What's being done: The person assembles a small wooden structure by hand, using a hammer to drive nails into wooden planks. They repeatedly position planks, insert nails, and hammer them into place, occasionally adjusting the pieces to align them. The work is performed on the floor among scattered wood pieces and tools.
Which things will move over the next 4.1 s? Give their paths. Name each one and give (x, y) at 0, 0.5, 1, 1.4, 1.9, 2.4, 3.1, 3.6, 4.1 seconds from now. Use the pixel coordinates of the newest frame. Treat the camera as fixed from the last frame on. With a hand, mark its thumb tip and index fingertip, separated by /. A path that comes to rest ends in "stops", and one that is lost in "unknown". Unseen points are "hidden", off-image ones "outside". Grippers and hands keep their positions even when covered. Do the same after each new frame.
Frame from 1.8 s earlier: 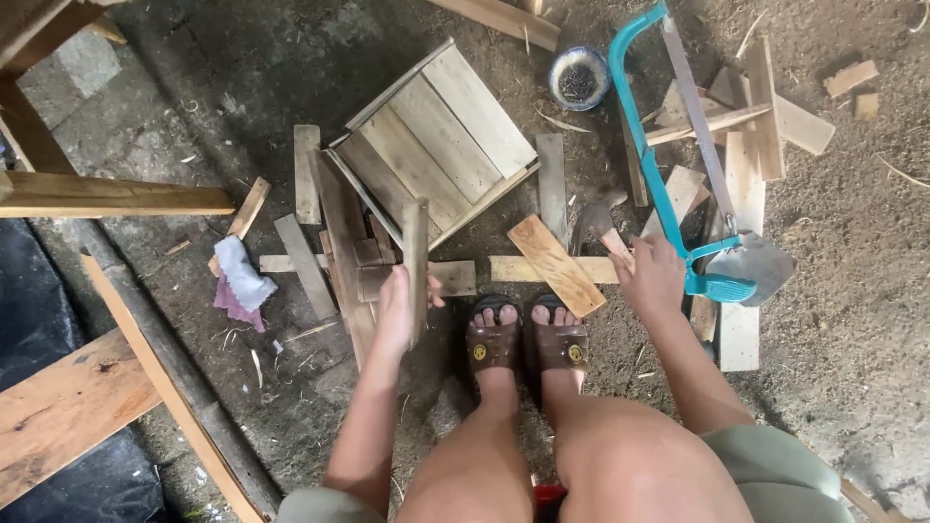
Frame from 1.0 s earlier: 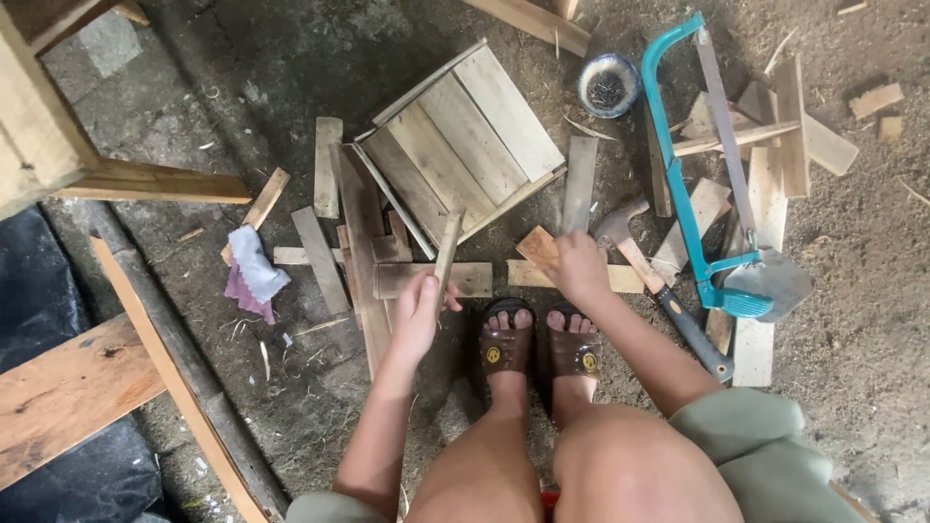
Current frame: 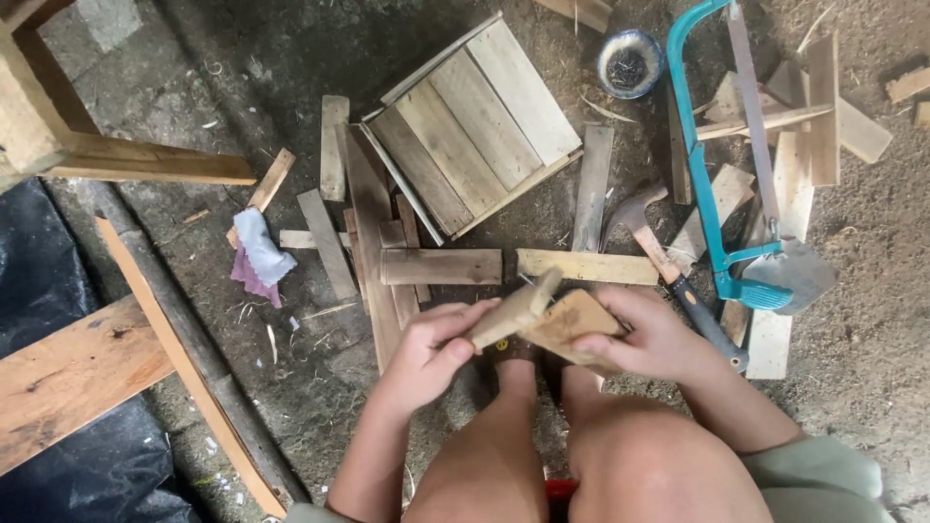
tan wooden plank with nail: (509, 314) (510, 332) (512, 334) (502, 331) (486, 300) (477, 295) (433, 214) (431, 180) (445, 192)
orange wooden plank: (577, 328) (601, 338) (606, 342) (601, 337) (576, 302) (551, 286) (503, 184) (483, 167) (502, 176)
left hand: (475, 335)/(493, 302) (477, 365)/(492, 306) (482, 368)/(489, 307) (478, 370)/(474, 297) (471, 344)/(450, 273) (468, 331)/(455, 270) (430, 261)/(391, 204) (433, 221)/(391, 177) (441, 235)/(404, 184)
right hand: (578, 341)/(586, 325) (597, 354)/(606, 338) (598, 357)/(610, 338) (595, 355)/(604, 335) (564, 315)/(572, 293) (576, 305)/(562, 272) (495, 210)/(490, 181) (467, 170)/(469, 136) (477, 195)/(487, 150)

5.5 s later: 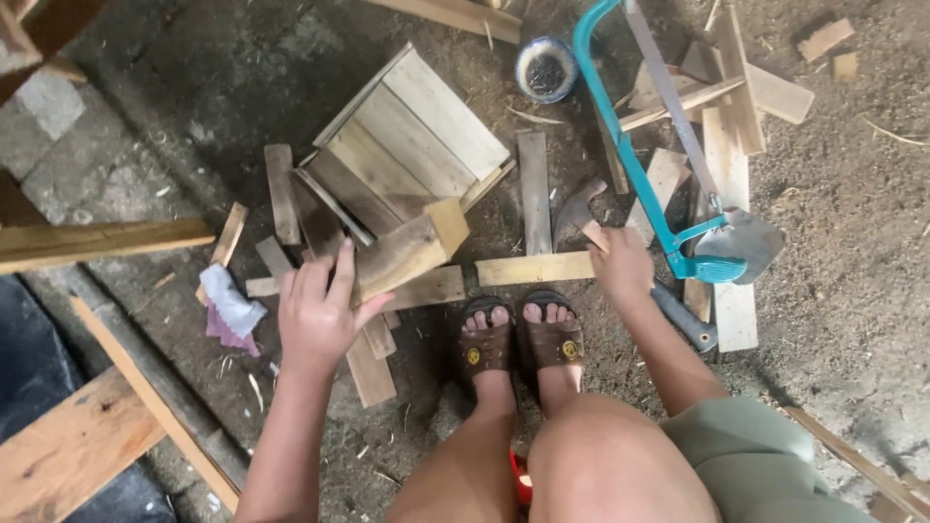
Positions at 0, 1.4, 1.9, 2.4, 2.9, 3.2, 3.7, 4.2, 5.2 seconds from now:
tan wooden plank with nail: (395, 257) (369, 212) (363, 206) (348, 199) (353, 205) (354, 209) (349, 219) (367, 215) (383, 204)
orange wooden plank: (449, 225) (436, 184) (423, 176) (409, 172) (413, 197) (410, 209) (400, 220) (406, 222) (419, 218)
claw hammer: (628, 266) (608, 261) (608, 261) (642, 280) (647, 285) outside hidden hidden hidden
left hand: (393, 293)/(353, 244) (373, 248)/(324, 199) (369, 248)/(317, 203) (356, 245)/(302, 204) (360, 243)/(308, 206) (355, 247)/(304, 210) (353, 251)/(299, 220) (368, 248)/(311, 219) (385, 250)/(332, 219)
right hand: (591, 249)/(605, 231) (443, 201)/(404, 148) (560, 215)/(578, 190) (605, 252)/(630, 246) (639, 236)/(660, 239) (581, 228)/(607, 208) (456, 232)/(484, 209) (460, 265)/(490, 252) (503, 250)/(539, 235)

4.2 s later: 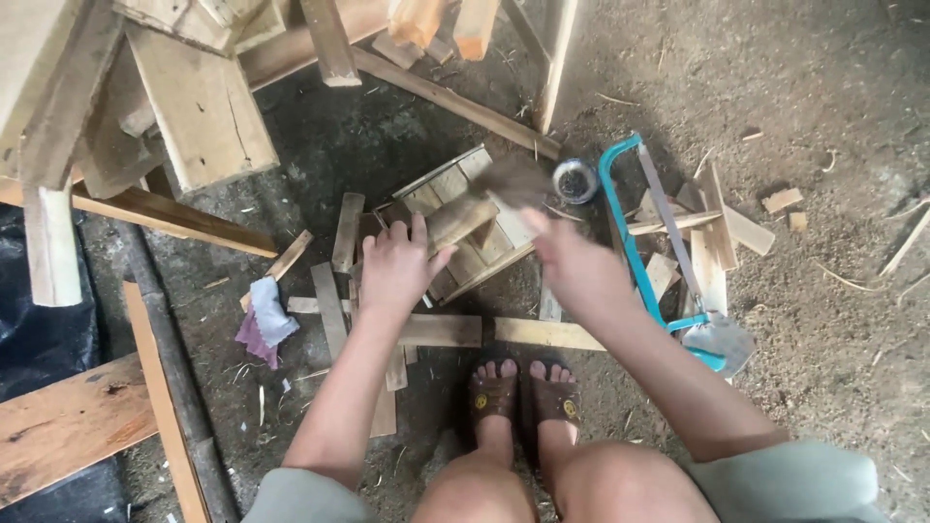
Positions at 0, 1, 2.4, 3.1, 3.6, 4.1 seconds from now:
tan wooden plank with nail: (458, 222) (467, 220) (456, 235) (465, 242) (426, 235) (426, 293)
orange wooden plank: (484, 232) (490, 235) (475, 255) (483, 261) (494, 225) (478, 208)
claw hammer: (549, 230) (600, 224) (535, 245) (526, 265) (645, 284) (625, 317)
left hand: (450, 248)/(416, 217) (457, 255)/(427, 223) (450, 269)/(418, 240) (458, 270)/(426, 248) (428, 258)/(404, 256) (406, 279)/(441, 298)
right hand: (538, 247)/(556, 246) (578, 230)/(599, 226) (554, 248)/(570, 250) (533, 259)/(554, 261) (629, 253)/(640, 266) (615, 311)/(628, 318)

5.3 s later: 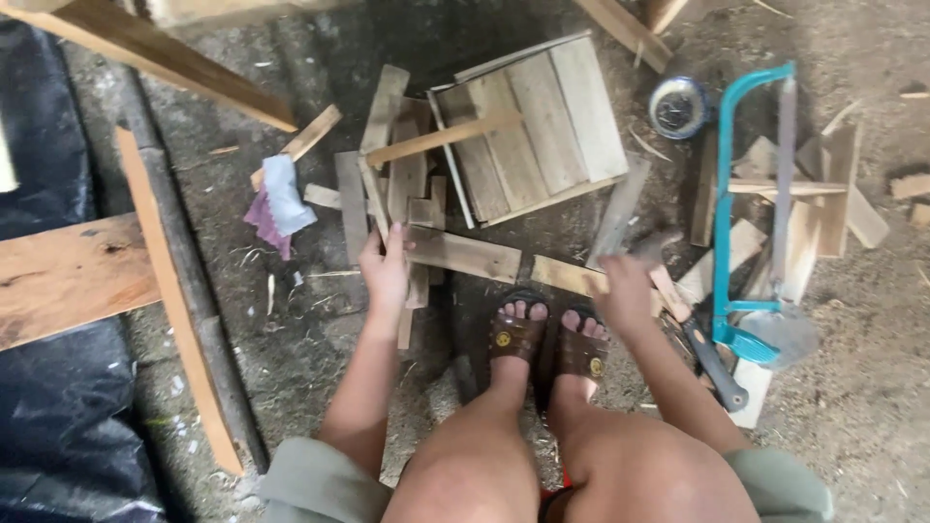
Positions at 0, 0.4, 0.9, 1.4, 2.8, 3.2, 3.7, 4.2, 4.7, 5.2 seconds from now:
tan wooden plank with nail: (376, 205) (365, 214) (412, 228) (480, 229) (534, 246) (536, 244) (551, 230) (541, 214) (543, 220) (533, 220)
orange wooden plank: (443, 137) (426, 149) (470, 124) (560, 89) (657, 96) (676, 98) (729, 114) (582, 114) (571, 135) (561, 154)
dark brown wooden plank: (462, 254) (461, 255) (507, 259) (580, 299) (580, 319) (580, 316) (575, 325) (606, 314) (614, 312) (608, 308)
left hand: (396, 225)/(394, 222) (382, 234)/(365, 230) (420, 225)/(424, 233) (473, 219)/(497, 234) (544, 248)/(558, 252) (551, 256)/(557, 247) (575, 274)/(540, 218) (541, 240)/(512, 198) (542, 247)/(512, 202) (526, 237)/(498, 202)
right hand: (588, 281)/(598, 260) (514, 291)/(509, 254) (540, 294)/(553, 249) (603, 322)/(626, 249) (563, 363)/(578, 303) (566, 356)/(581, 294) (581, 335)/(584, 272) (589, 357)/(606, 284) (597, 342)/(608, 285) (590, 336)/(599, 279)

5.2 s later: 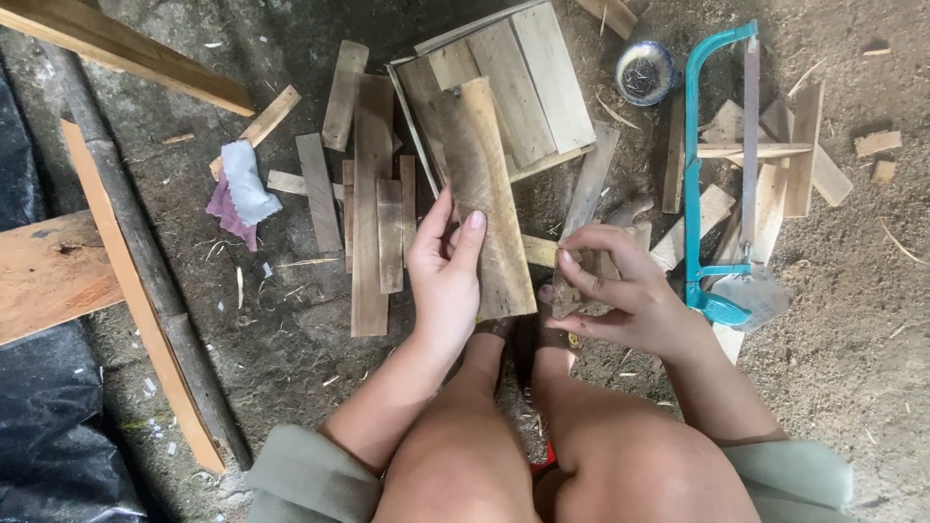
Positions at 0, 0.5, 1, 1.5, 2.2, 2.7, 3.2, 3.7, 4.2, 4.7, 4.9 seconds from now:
tan wooden plank with nail: (487, 199) (487, 201) (498, 200) (449, 189) (448, 194) (455, 206) (456, 202) (455, 201) (458, 205) (463, 213) (455, 214)
orange wooden plank: (512, 126) (505, 145) (518, 116) (528, 92) (510, 102) (510, 109) (510, 107) (507, 104) (509, 107) (512, 112) (514, 120)
dark brown wooden plank: (568, 288) (562, 270) (561, 271) (563, 271) (533, 229) (579, 213) (543, 192) (521, 208) (522, 214) (522, 232) (540, 243)
left hand: (479, 219)/(449, 181) (478, 211)/(451, 183) (498, 212)/(467, 177) (420, 181)/(462, 179) (455, 194)/(462, 196) (465, 206)/(478, 217) (455, 198)/(483, 221) (457, 195)/(488, 220) (463, 199)/(492, 227) (470, 207)/(495, 232) (465, 212)/(478, 232)
right hand: (551, 317)/(557, 260) (553, 308)/(573, 236) (557, 304)/(570, 222) (567, 292)/(581, 223) (507, 287)/(496, 252) (484, 262)/(476, 246) (485, 261)/(476, 239) (496, 259)/(508, 207) (500, 260)/(508, 210) (512, 267)/(522, 216) (530, 264)/(560, 193)

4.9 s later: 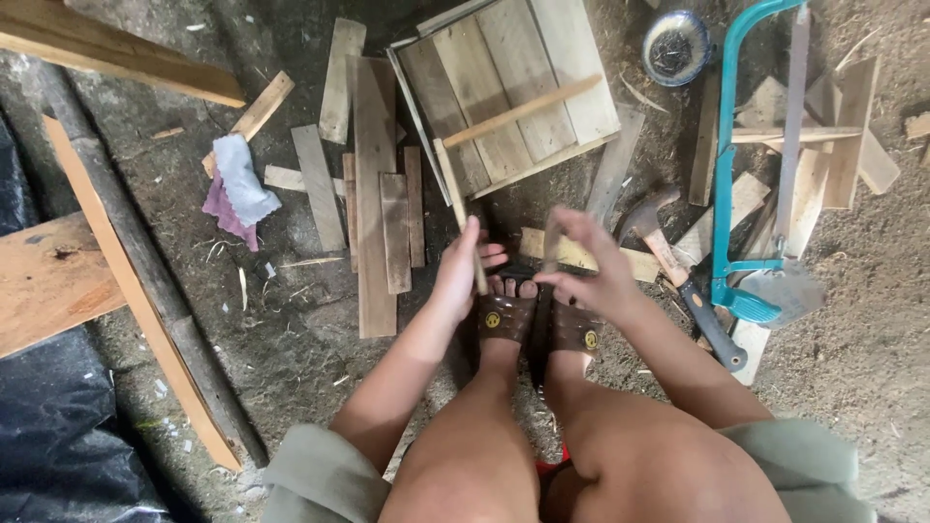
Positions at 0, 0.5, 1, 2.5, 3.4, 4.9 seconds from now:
tan wooden plank with nail: (459, 215) (438, 194) (440, 199) (439, 194) (438, 192) (458, 211)
orange wooden plank: (522, 110) (516, 130) (518, 137) stops
dark brown wooden plank: (551, 256) (621, 201) (613, 180) (593, 191) (612, 190) (652, 163)
left hand: (470, 215)/(484, 232) (447, 223)/(452, 232) (449, 228)/(455, 230) (454, 224)/(458, 235) (447, 214)/(441, 221) (429, 150)/(423, 129)
right hand: (541, 275)/(573, 204) (658, 140)/(650, 122) (624, 117)/(632, 99) (614, 105)/(619, 104) (612, 110)/(620, 108) (645, 137)/(671, 81)

